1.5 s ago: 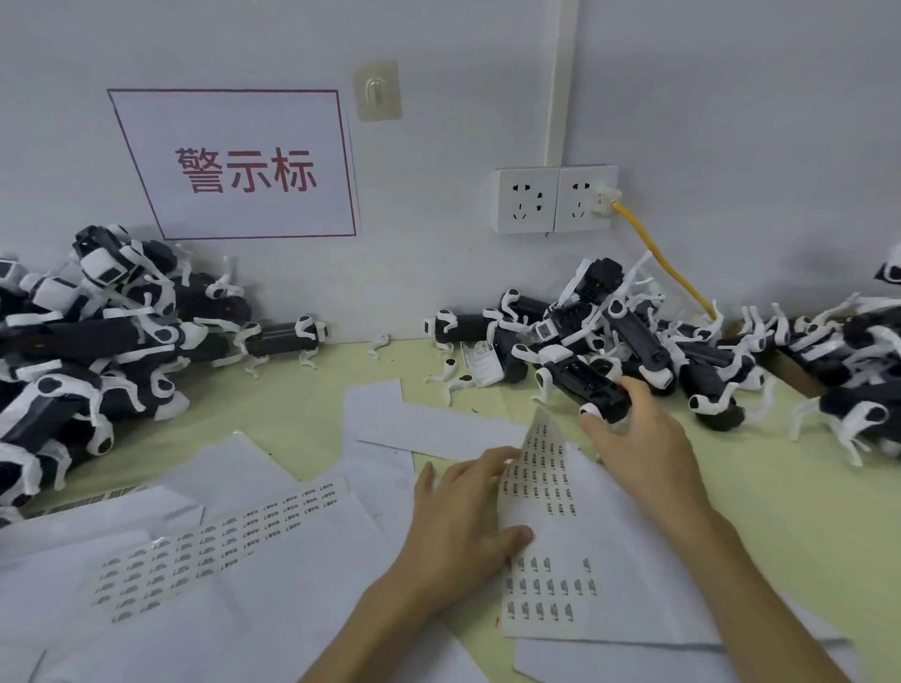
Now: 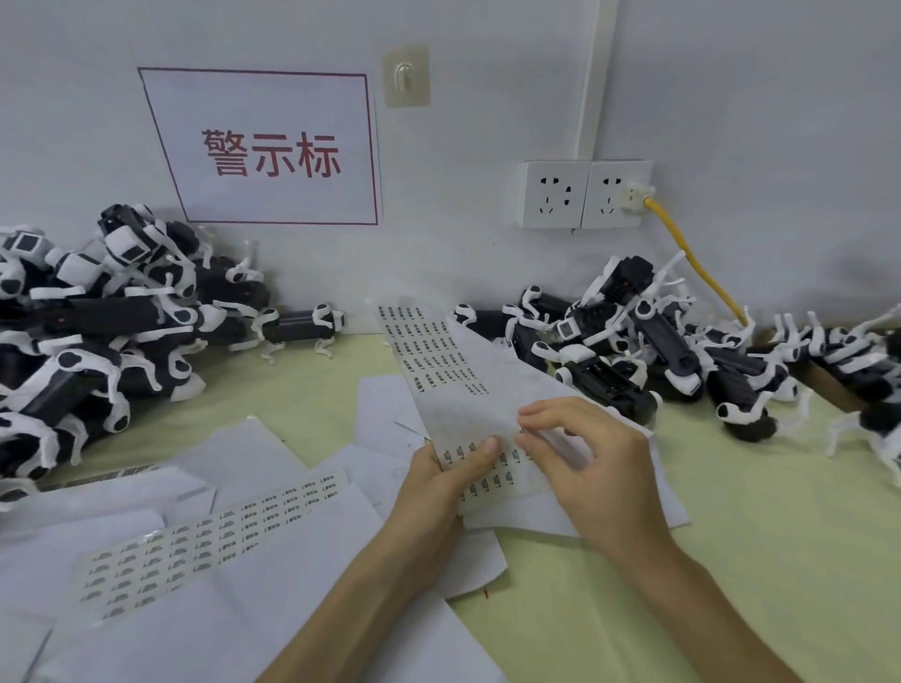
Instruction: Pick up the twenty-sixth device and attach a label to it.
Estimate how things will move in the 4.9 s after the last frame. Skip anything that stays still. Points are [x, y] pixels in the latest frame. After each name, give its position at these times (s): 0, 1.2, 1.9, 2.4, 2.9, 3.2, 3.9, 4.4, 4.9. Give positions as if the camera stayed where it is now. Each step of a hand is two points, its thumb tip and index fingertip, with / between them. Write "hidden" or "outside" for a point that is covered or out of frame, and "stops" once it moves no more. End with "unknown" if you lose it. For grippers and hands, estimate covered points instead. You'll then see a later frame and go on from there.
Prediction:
sheet of small labels: [479, 408] [503, 467] stops
black and white robot dog toy: [608, 389] [608, 389] [608, 389] [608, 389] [587, 379] [543, 406] [489, 445] [497, 452] [504, 455]
small white label sticker: hidden [476, 422] [504, 450] [665, 358] [663, 319] [617, 333] [550, 418] [522, 431] [523, 432]
left hand: [495, 440]/[508, 427] [474, 424]/[481, 431] [492, 451]/[499, 453] [499, 480]/[514, 473] [501, 451]/[480, 381] [450, 410]/[461, 383] [531, 466]/[519, 456] [542, 469]/[528, 433] [547, 479]/[527, 436]
right hand: [520, 435]/[523, 423] [511, 432]/[484, 424] [512, 453]/[516, 453] [587, 425]/[661, 362] [580, 398]/[663, 323] [602, 398]/[610, 330] [571, 396]/[562, 409] [524, 425]/[522, 433] [526, 425]/[527, 433]

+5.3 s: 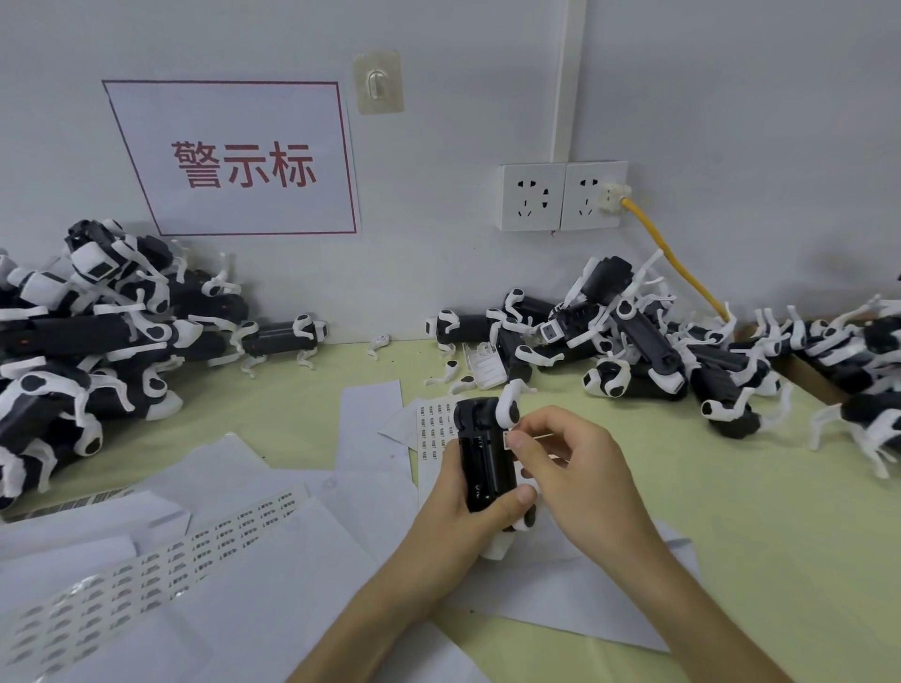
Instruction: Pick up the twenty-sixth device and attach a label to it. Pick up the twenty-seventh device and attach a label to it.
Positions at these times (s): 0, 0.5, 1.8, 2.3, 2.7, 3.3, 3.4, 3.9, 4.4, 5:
sheet of small labels: [476, 486] [476, 486] [476, 486] [476, 486] [476, 486] [476, 486] [476, 486] [476, 486] [476, 486] [507, 448]
black and white robot dog toy: [487, 465] [487, 466] [487, 478] [482, 478] [485, 482] [475, 461] [472, 458] [516, 465] hidden hidden
small white label sticker: [508, 439] [508, 439] [501, 451] [498, 455] [500, 461] [487, 431] [482, 429] [542, 461] hidden hidden
left hand: [530, 490]/[507, 443] [531, 493]/[506, 446] [522, 505]/[524, 465] [513, 504]/[517, 486] [517, 511]/[524, 475] [508, 487]/[507, 459] [497, 479]/[495, 468] [431, 422]/[486, 447] [425, 422]/[472, 434] [434, 437]/[420, 416]
right hand: [510, 431]/[509, 442] [511, 432]/[510, 442] [499, 441]/[498, 449] [504, 446]/[492, 455] [492, 457]/[494, 458] [498, 450]/[514, 457] [530, 422]/[533, 423] [543, 455]/[528, 451] [815, 333]/[742, 319] [581, 433]/[575, 427]

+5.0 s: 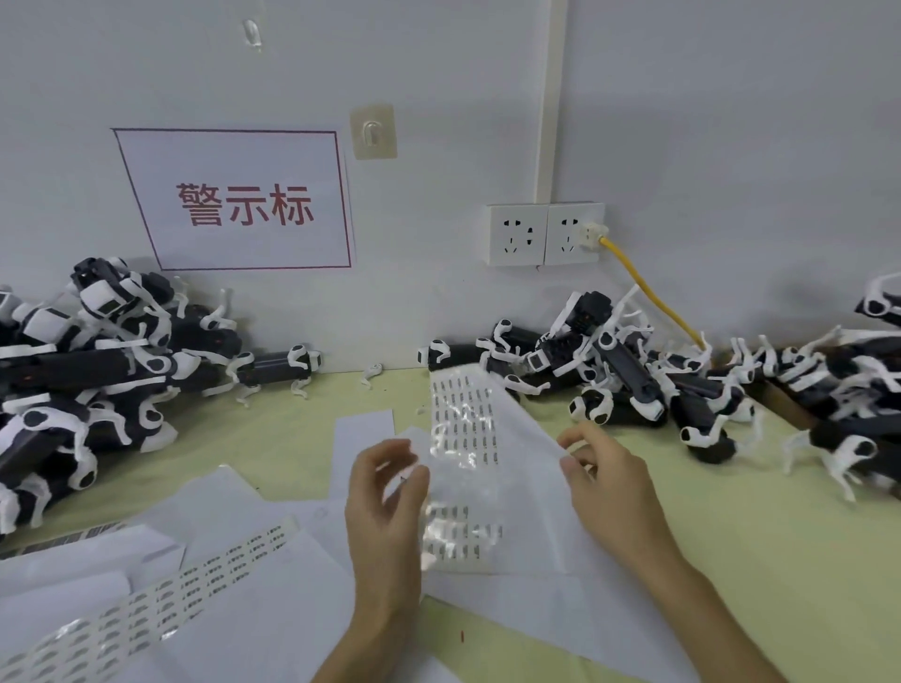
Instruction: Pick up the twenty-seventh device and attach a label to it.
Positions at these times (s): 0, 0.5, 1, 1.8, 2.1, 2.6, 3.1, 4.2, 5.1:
sheet of small labels: [493, 479] [481, 461] [476, 494] [468, 495] [465, 498] [465, 499] [466, 498] [491, 508] [491, 508]
small white label sticker: hidden hidden hidden hidden hidden hidden [475, 500] [471, 461] [488, 493]
left hand: [426, 468]/[413, 446] [448, 487]/[445, 480] [472, 502]/[471, 472] [451, 469]/[476, 483] [467, 480]/[471, 475] [462, 495]/[462, 501] [460, 492]/[463, 493] [473, 476]/[479, 464] [480, 495]/[487, 496]
right hand: [567, 460]/[559, 455] [553, 459]/[553, 414] [483, 493]/[475, 466] [477, 505]/[473, 476] [476, 505]/[473, 472] [480, 511]/[478, 494] [481, 507]/[478, 502] [508, 467]/[473, 457] [492, 504]/[493, 498]

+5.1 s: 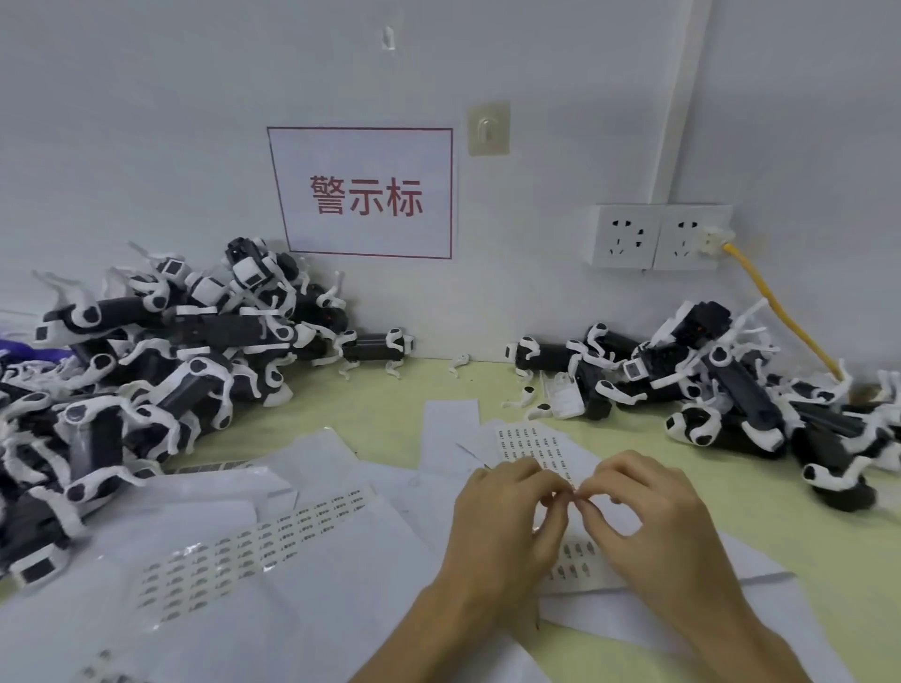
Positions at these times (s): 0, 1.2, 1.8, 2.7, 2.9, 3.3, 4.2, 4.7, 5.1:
black and white robot dog toy: hidden hidden [418, 430] [419, 435] [418, 430] [457, 380] [533, 434] [547, 440] [547, 458]
small white label sticker: [574, 494] hidden hidden [574, 486] [577, 485] [582, 475] [607, 408] [622, 394] [627, 402]

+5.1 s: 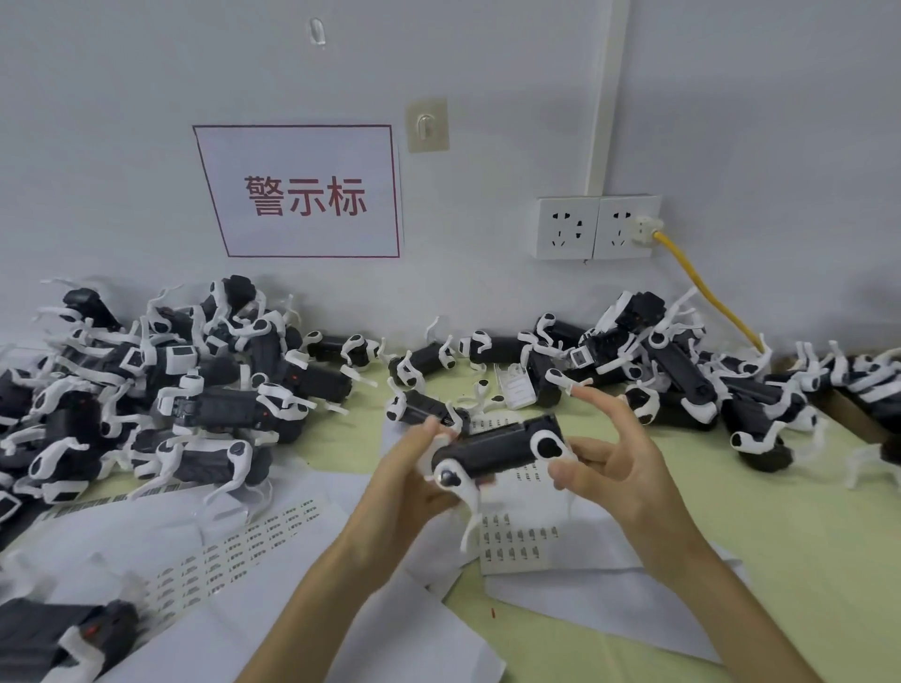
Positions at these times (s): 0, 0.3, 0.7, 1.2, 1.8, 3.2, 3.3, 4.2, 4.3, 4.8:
black and white robot dog toy: [496, 449] [510, 481] [503, 498] [491, 483] [508, 489] [513, 492] [513, 493] [514, 497] [514, 497] [508, 505]
small white label sticker: [569, 389] [574, 387] [562, 398] [525, 454] [526, 459] [526, 462] [526, 462] [528, 472] [528, 472] [515, 472]
left hand: [445, 419]/[472, 441] [483, 448]/[540, 482] [537, 499]/[530, 506] [479, 455]/[515, 476] [514, 475]/[528, 459] [524, 486]/[529, 463] [523, 490]/[529, 466] [527, 495]/[531, 460] [527, 496]/[530, 463] [506, 487]/[544, 491]
right hand: [544, 476]/[565, 390] [582, 437]/[572, 384] [561, 437]/[557, 392] [522, 463]/[525, 457] [526, 457]/[524, 462] [527, 459]/[534, 479] [527, 460]/[534, 478] [526, 470]/[538, 485] [526, 471]/[553, 495] [513, 473]/[525, 481]

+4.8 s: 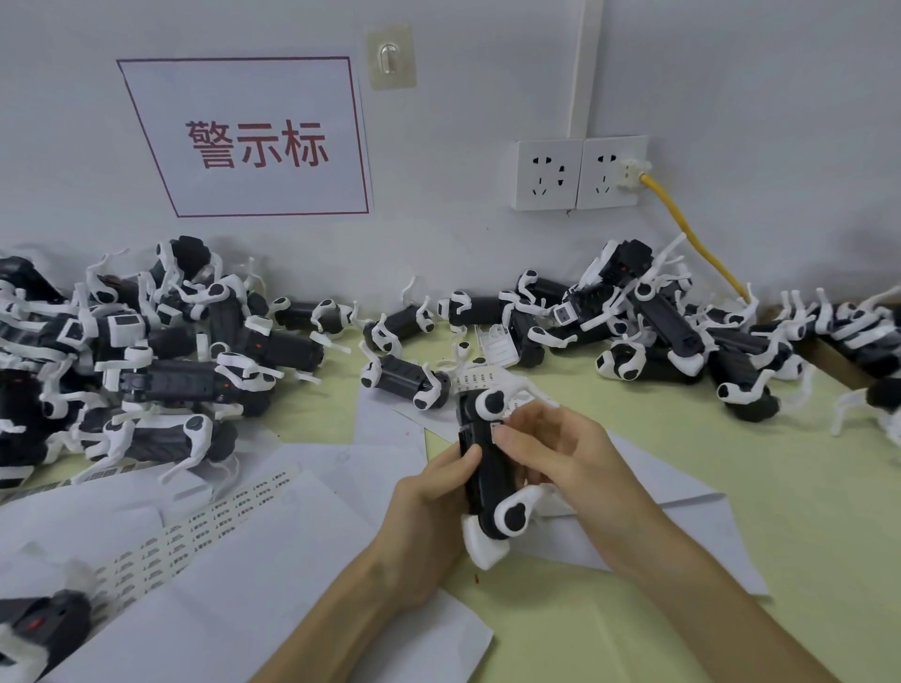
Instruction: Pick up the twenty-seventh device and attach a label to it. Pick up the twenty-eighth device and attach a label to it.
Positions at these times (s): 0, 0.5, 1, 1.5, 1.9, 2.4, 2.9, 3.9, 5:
sheet of small labels: [532, 451] [532, 451] [532, 451] [532, 451] [532, 451] [532, 451] [532, 451] [526, 454] [548, 427]
black and white robot dog toy: [489, 468] [483, 483] [482, 480] [485, 488] [499, 501] [570, 376] hidden hidden hidden
black and white robot dog toy: [404, 380] [404, 380] [404, 380] [404, 380] [404, 380] [404, 380] [404, 380] [410, 376] [424, 452]
small white label sticker: [496, 432] [495, 452] [497, 448] [502, 450] [519, 464] hidden hidden hidden hidden
left hand: [486, 449]/[526, 451] [510, 454]/[528, 488] [507, 446]/[523, 484] [518, 468]/[530, 489] [553, 483]/[556, 498] [404, 395]/[475, 418] [404, 407]/[387, 366] [428, 393]/[383, 347] [351, 370]/[348, 379]
right hand: [493, 434]/[506, 442] [483, 448]/[518, 471] [503, 454]/[521, 464] [575, 395]/[542, 394] [540, 417]/[507, 425] [619, 369]/[592, 382] [638, 383]/[635, 363] [504, 478]/[504, 421] [552, 433]/[549, 391]

